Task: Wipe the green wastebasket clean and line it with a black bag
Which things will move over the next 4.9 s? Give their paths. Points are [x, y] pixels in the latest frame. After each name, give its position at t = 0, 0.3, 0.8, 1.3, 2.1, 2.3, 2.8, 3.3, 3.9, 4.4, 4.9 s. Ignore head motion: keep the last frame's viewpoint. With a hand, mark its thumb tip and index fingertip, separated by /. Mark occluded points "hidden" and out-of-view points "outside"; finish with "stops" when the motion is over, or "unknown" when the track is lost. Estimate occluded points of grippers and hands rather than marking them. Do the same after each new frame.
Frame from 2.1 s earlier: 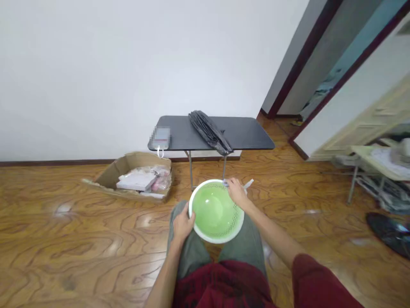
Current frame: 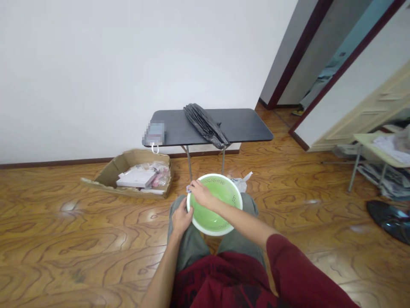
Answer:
small grey-blue wiping cloth: [188, 189] [188, 188] [225, 178] [237, 200] [230, 222] [218, 229] [223, 230] [217, 230] [203, 224] [215, 230] hidden
right hand: [193, 191]/[188, 192] [194, 189]/[189, 190] [229, 180]/[222, 178] [242, 204]/[236, 205] [238, 223]/[231, 225] [224, 229]/[217, 230] [231, 231]/[221, 230] [223, 230]/[215, 230] [204, 224]/[198, 223] [219, 228]/[211, 230] [232, 219]/[230, 222]

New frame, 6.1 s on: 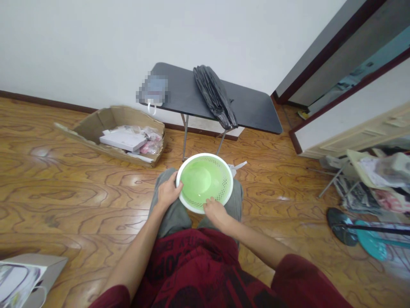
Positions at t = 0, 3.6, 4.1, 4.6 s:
right hand: [208, 207]/[207, 207] [216, 189]/[215, 190] unknown

